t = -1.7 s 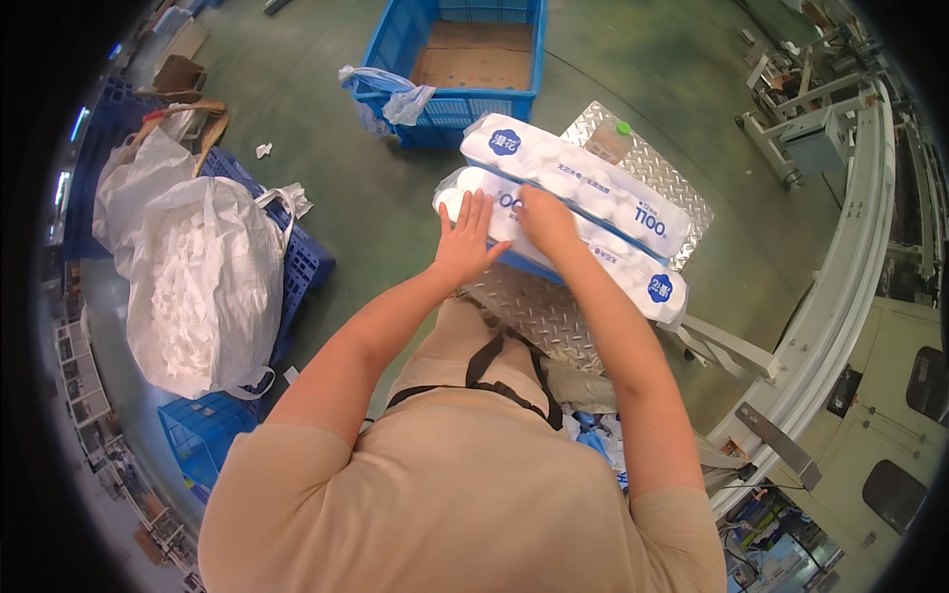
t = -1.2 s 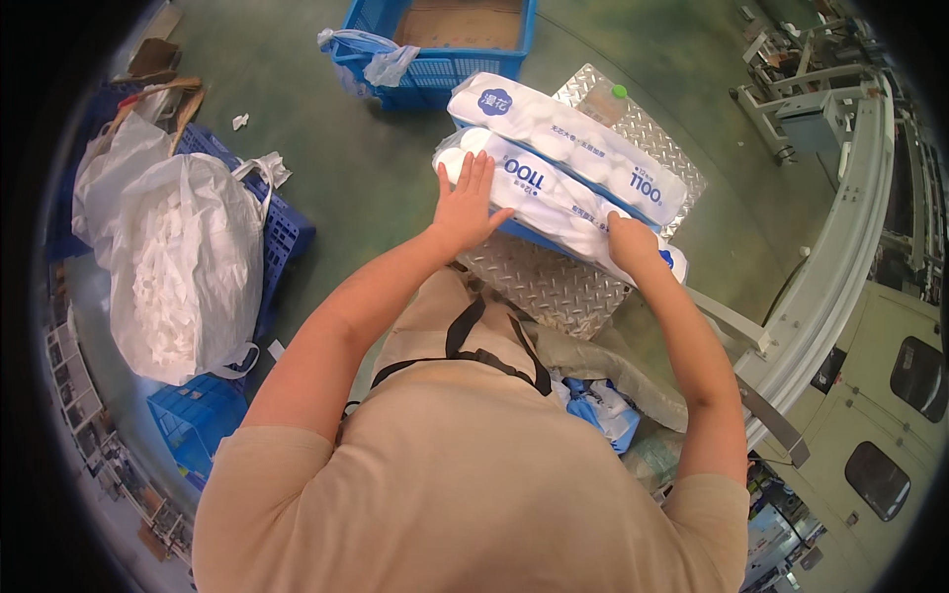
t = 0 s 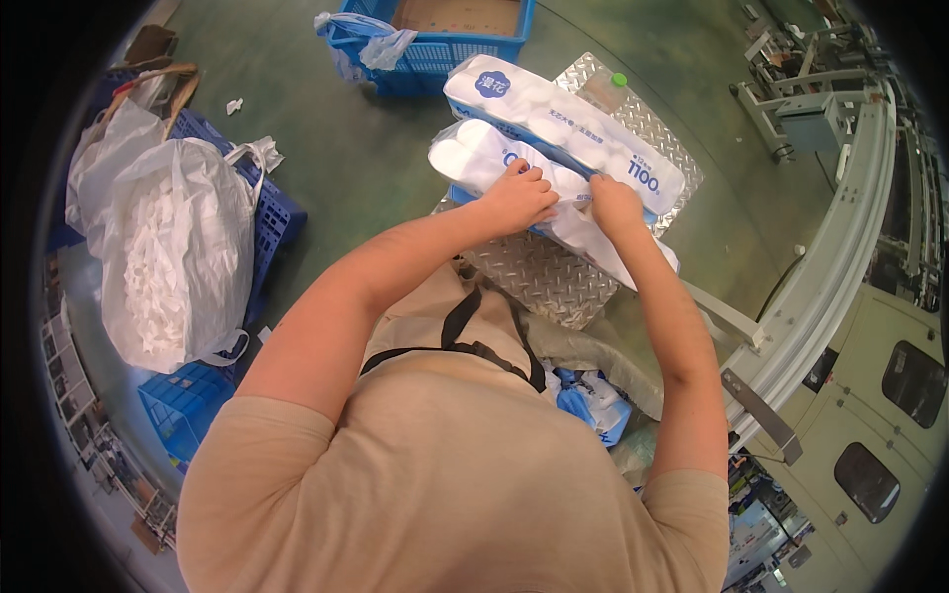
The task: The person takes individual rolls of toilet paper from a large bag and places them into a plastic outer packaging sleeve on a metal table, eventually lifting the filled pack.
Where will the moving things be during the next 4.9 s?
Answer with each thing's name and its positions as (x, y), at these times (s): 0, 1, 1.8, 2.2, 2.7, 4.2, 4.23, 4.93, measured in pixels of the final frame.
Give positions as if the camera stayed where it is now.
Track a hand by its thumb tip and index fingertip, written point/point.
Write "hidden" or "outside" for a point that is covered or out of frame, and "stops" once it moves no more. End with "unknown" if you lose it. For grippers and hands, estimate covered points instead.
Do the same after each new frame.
white and blue plastic toilet paper pack: (555, 200) (551, 193) (531, 190) (552, 191) (553, 196) (559, 203) stops
white toilet paper roll: hidden (532, 197) (293, 123) hidden hidden hidden hidden hidden
white toilet paper roll: hidden hidden hidden (530, 192) (529, 190) (635, 561) (623, 561) hidden
left hand: (543, 217)/(542, 207) (531, 214)/(525, 206) (250, 172)/(300, 139) (414, 183)/(407, 161) (509, 188)/(524, 163) (546, 194)/(590, 187) (544, 193)/(589, 185) (533, 216)/(582, 181)
right hand: (598, 195)/(599, 189) (557, 200)/(576, 180) (615, 188)/(609, 175) (559, 196)/(565, 180) (508, 215)/(531, 169) (620, 590)/(616, 583) (612, 588)/(607, 582) (611, 282)/(623, 265)

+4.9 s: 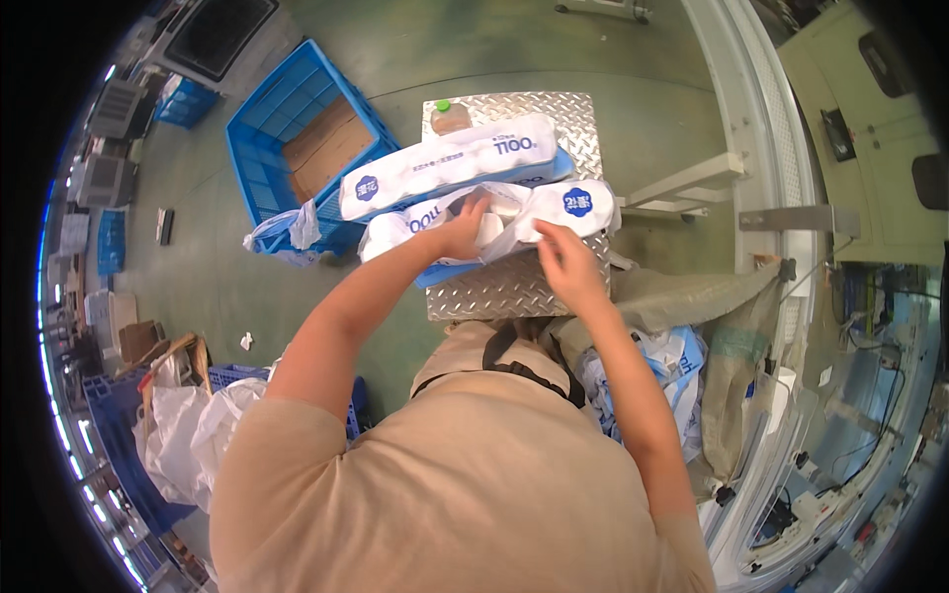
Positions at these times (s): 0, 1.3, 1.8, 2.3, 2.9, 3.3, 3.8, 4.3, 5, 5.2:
white and blue plastic toilet paper pack: (489, 225) (505, 232) (505, 232) (487, 217) (483, 226) (479, 221) (441, 217) (477, 220) (486, 218) (488, 220)
white toilet paper roll: hidden (761, 473) (806, 424) hidden hidden hidden hidden hidden hidden hidden
white toilet paper roll: (488, 230) (550, 220) (666, 381) (777, 388) hidden hidden hidden hidden hidden hidden
white toilet paper roll: hidden hidden hidden hidden hidden hidden (534, 224) (803, 474) (782, 384) hidden
left hand: (479, 252)/(489, 196) (527, 221)/(536, 217) (685, 393)/(692, 357) (488, 221)/(485, 216) (510, 245)/(509, 236) (524, 239)/(528, 225) (495, 231)/(501, 200) (509, 222)/(508, 205) (516, 215)/(505, 211) (525, 215)/(525, 198)
right hand: (554, 247)/(551, 227) (776, 486)/(765, 488) (721, 440)/(767, 409) (772, 470)/(786, 484) (563, 214)/(609, 196) (578, 217)/(609, 202) (557, 225)/(579, 190) (813, 484)/(804, 500) (807, 400)/(818, 402) (620, 239)/(647, 223)

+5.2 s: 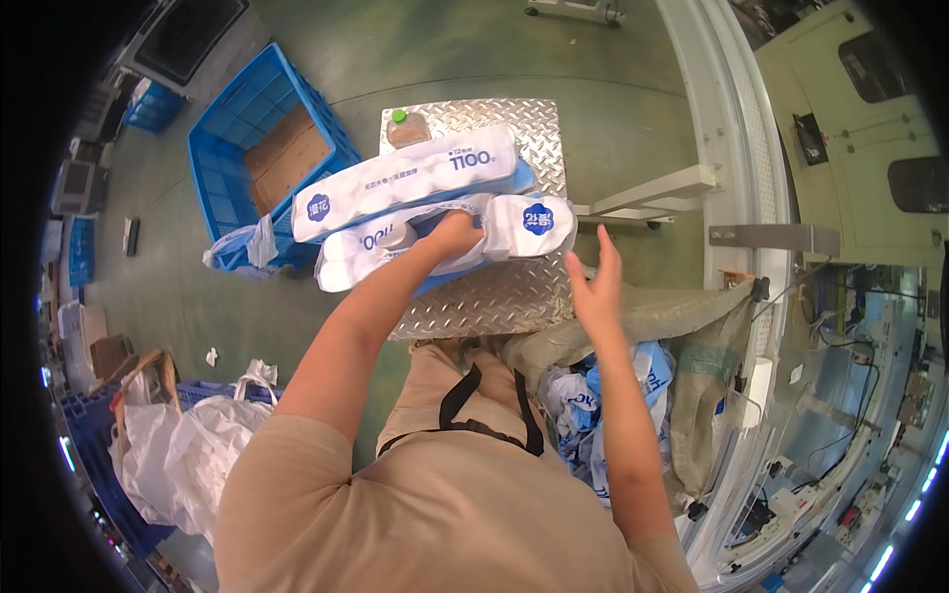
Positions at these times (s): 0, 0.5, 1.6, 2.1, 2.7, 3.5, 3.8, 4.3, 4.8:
white and blue plastic toilet paper pack: (445, 237) (437, 242) (427, 225) (453, 233) (449, 241) (439, 234) (430, 229) (421, 225) (456, 238)
white toilet paper roll: hidden (460, 223) (761, 398) (761, 398) (761, 398) (761, 398) (761, 398) (761, 398) hidden
white toilet paper roll: hidden hidden hidden (410, 219) (412, 233) (735, 301) (760, 487) (759, 478) hidden
left hand: (483, 231)/(484, 213) (462, 230)/(446, 215) (325, 235)/(327, 241) (345, 236)/(355, 244) (354, 231)/(364, 241) (325, 244)/(328, 247) (321, 238)/(319, 245) (313, 234)/(314, 244) (351, 248)/(351, 253)
right hand: (584, 260)/(612, 240) (549, 212)/(575, 213) (755, 469)/(765, 482) (453, 243)/(450, 227) (431, 253)/(409, 213) (731, 353)/(742, 318) (770, 495)/(765, 494) (766, 500)/(756, 487) (553, 286)/(546, 271)

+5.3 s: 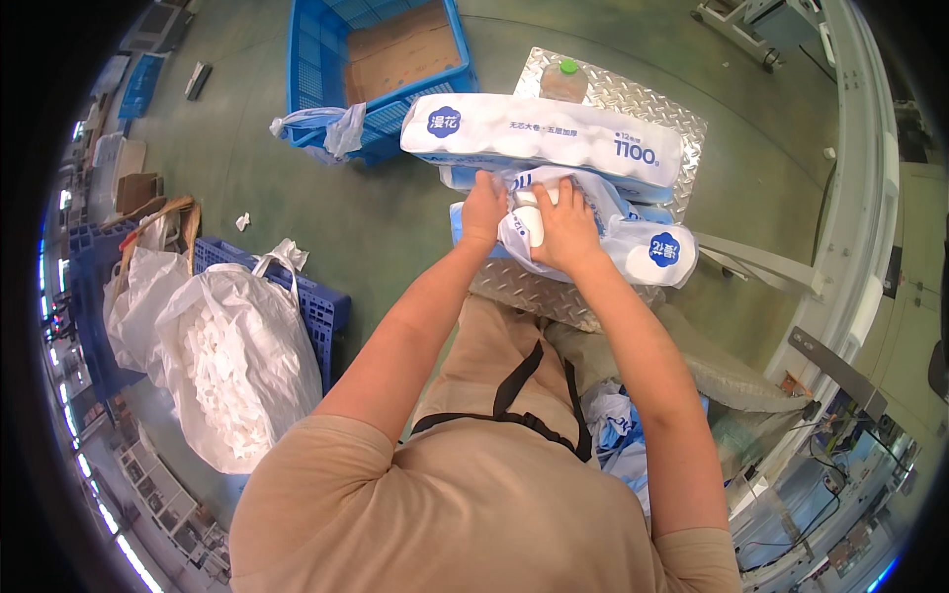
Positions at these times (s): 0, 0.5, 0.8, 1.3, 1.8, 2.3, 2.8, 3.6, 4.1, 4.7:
white and blue plastic toilet paper pack: (586, 230) (581, 226) (607, 233) (552, 207) (559, 208) (551, 197) (567, 217) (541, 274) (598, 338) (660, 413)
white toilet paper roll: (534, 208) (537, 201) (579, 208) (812, 461) (827, 440) (720, 521) hidden hidden hidden hidden
white toilet paper roll: hidden hidden hidden hidden hidden hidden hidden hidden (578, 366) (658, 405)
left hand: (501, 185)/(487, 180) (489, 179)/(475, 175) (464, 172)/(445, 167) (542, 191)/(545, 183) (572, 213)/(580, 211) (565, 182)/(565, 186) (613, 225)/(611, 234) (600, 279)/(607, 284) (616, 360)/(617, 351) (645, 419)/(649, 367)
right hand: (537, 243)/(539, 185) (531, 238)/(521, 183) (586, 248)/(645, 197) (810, 490)/(801, 483) (819, 472)/(817, 464) (716, 542)/(712, 539) (688, 257)/(716, 268) (640, 291)/(625, 276) (633, 362)/(622, 346) (663, 442)/(683, 416)

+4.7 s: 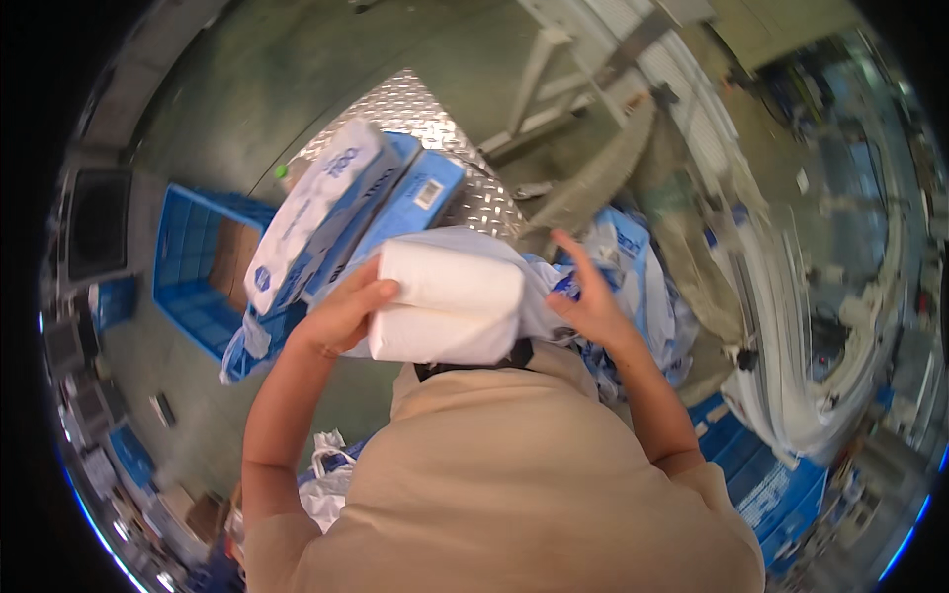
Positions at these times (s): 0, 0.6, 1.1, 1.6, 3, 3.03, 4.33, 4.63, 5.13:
white and blue plastic toilet paper pack: (512, 274) (570, 300) (589, 363) (626, 326) (611, 309) stops
white and blue plastic toilet paper pack: (314, 215) (314, 215) (314, 215) (314, 215) (314, 215) (314, 215) (322, 211) (360, 228) (380, 239)
white toilet paper roll: (449, 277) (582, 365) (540, 457) (514, 289) (783, 316) (781, 314) hidden hidden hidden
white toilet paper roll: (442, 335) (543, 400) (588, 443) (513, 342) (730, 155) (724, 156) hidden hidden hidden
left hand: (406, 301)/(432, 262) (533, 383)/(567, 335) (494, 442)/(562, 410) (479, 315)/(497, 261) (746, 132)/(716, 135) (740, 132)/(711, 135) (259, 271)/(266, 275) (290, 293)/(291, 294) (306, 301)/(311, 296)
right hand: (549, 290)/(558, 252) (613, 390)/(625, 381) (608, 430)/(603, 406) (614, 323)/(638, 316) (816, 311)/(790, 320) (815, 310)/(788, 320) (378, 114)/(397, 114) (438, 131)/(451, 128) (321, 289)/(317, 289)

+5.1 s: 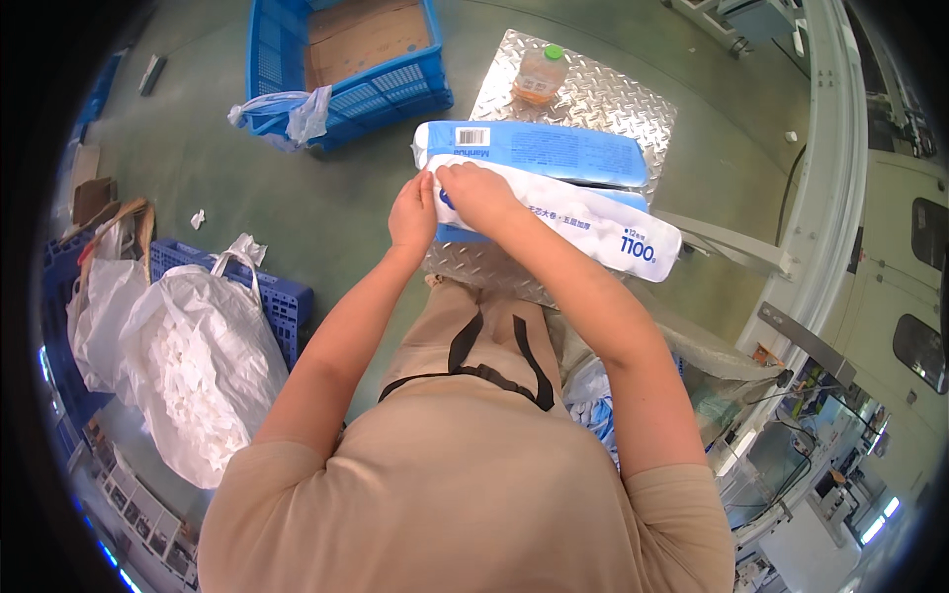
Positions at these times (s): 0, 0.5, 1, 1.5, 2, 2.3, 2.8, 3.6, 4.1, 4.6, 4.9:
white and blue plastic toilet paper pack: (556, 218) (553, 218) (537, 200) (556, 200) (560, 199) (555, 197) (557, 201) stops
white toilet paper roll: hidden hidden hidden hidden hidden hidden hidden (673, 304) (776, 466) (739, 450) (739, 450)
white toilet paper roll: hidden hidden hidden (541, 198) (541, 198) (541, 198) (541, 198) (538, 207) (570, 185) (702, 326) (759, 486)
left hand: (427, 177)/(427, 173) (445, 180)/(420, 161) (553, 226)/(555, 208) (529, 274)/(530, 271) (546, 224)/(565, 172) (541, 217)/(562, 160) (550, 213)/(573, 169) (523, 208)/(553, 194) (559, 189)/(556, 138) (700, 325)/(688, 275) (621, 248)/(623, 222)
right hand: (461, 191)/(458, 185) (662, 246)/(662, 233) (598, 220)/(589, 178) (647, 154)/(639, 141) (576, 220)/(604, 167) (570, 237)/(572, 187) (574, 244)/(561, 212) (687, 360)/(718, 345) (776, 487)/(772, 476) (767, 399)/(782, 384) (759, 507)/(759, 505)

